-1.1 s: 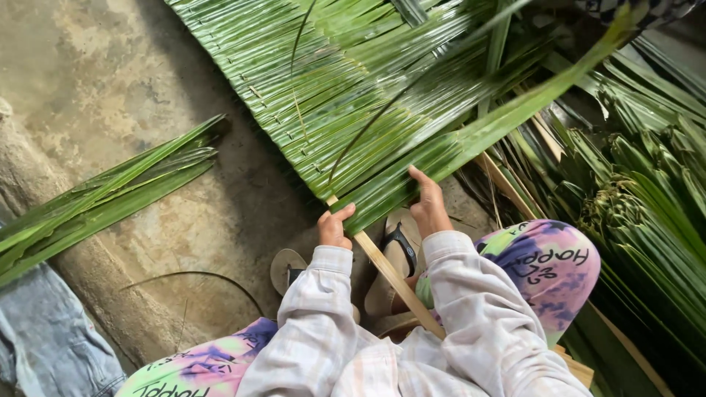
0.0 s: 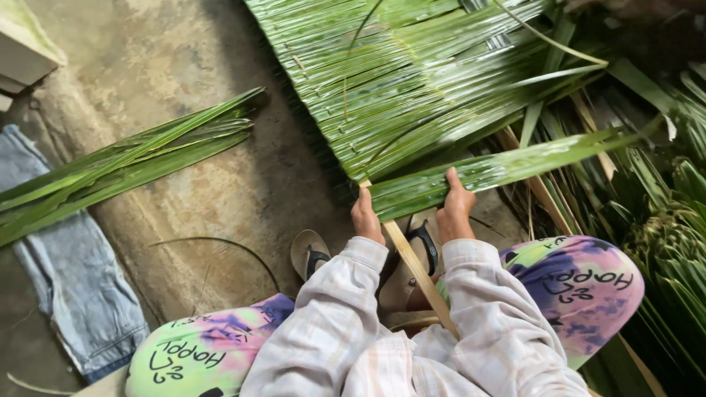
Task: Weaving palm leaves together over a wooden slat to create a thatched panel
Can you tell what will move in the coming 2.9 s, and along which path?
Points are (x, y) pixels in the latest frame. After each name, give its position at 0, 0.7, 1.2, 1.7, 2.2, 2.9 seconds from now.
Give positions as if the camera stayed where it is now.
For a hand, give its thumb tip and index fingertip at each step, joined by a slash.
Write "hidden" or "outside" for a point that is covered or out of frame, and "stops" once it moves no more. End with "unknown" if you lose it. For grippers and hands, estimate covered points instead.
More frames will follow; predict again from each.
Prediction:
long folded green palm leaf: (507, 167) (496, 196) (486, 149) (484, 148) (485, 142) (482, 141)
left hand: (364, 188)/(373, 189) (356, 191)/(364, 201) (357, 188)/(362, 196) (354, 185)/(360, 197) (359, 185)/(353, 189) (365, 185)/(355, 181)
right hand: (453, 168)/(455, 182) (445, 181)/(449, 201) (439, 159)/(443, 175) (434, 155)/(437, 172) (437, 155)/(438, 172) (425, 153)/(436, 170)

